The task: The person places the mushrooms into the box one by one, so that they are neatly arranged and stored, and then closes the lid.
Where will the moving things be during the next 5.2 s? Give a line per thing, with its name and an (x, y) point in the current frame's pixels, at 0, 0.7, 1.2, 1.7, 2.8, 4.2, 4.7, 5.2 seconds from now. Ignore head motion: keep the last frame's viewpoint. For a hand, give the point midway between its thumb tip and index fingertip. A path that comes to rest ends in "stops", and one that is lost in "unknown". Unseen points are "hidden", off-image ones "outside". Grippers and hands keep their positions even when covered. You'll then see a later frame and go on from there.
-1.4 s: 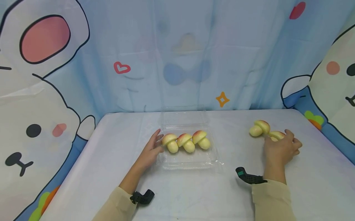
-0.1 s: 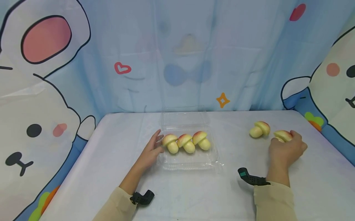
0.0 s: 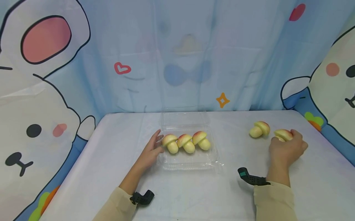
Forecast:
yellow toy mushroom with red-tinted cap: (282, 136) (279, 125) (266, 121) (250, 120) (223, 121) (188, 143) (183, 148) (178, 157)
right hand: (292, 134) (288, 123) (276, 118) (259, 116) (232, 119) (197, 140) (192, 146) (191, 150)

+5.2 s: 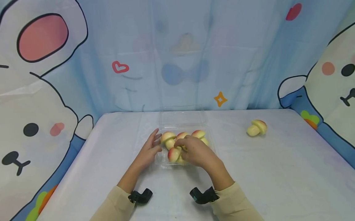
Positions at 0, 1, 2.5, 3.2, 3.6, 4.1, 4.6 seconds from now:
right hand: (189, 149) (190, 150) (217, 121) (247, 112) (268, 115) (277, 120) (275, 122)

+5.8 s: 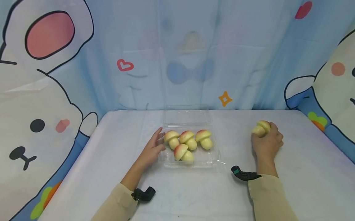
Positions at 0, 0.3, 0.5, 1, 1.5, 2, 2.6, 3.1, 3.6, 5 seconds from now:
yellow toy mushroom with red-tinted cap: (261, 128) (260, 129) (259, 129) (256, 130) (256, 130) (260, 129) (266, 121) (263, 117) (259, 113) (227, 117)
right hand: (271, 128) (271, 127) (272, 127) (264, 125) (264, 126) (269, 125) (273, 116) (271, 112) (267, 109) (234, 115)

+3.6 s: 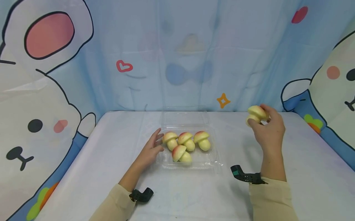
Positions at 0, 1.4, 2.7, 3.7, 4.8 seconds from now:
yellow toy mushroom with red-tinted cap: (256, 115) (225, 118) (203, 140) (196, 155) hidden
right hand: (265, 111) (232, 116) (211, 138) (207, 152) (186, 154)

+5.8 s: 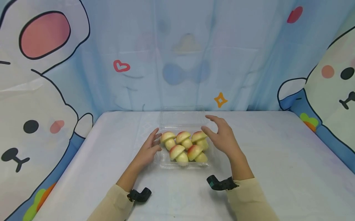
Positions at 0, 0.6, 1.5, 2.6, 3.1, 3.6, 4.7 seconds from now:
right hand: (213, 122) (220, 123) (218, 126) (218, 124) (217, 125) (221, 125) (220, 131)

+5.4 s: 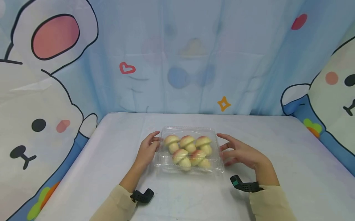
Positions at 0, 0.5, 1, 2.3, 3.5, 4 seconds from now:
yellow toy mushroom with red-tinted cap: (181, 160) (186, 152) (186, 149) stops
yellow toy mushroom with red-tinted cap: (200, 160) (204, 152) (203, 148) stops
clear plastic box with hinged lid: (189, 151) (193, 144) (193, 141) stops
left hand: (169, 136) (173, 137) (173, 140) stops
right hand: (227, 142) (232, 136) (231, 140) (229, 146) stops

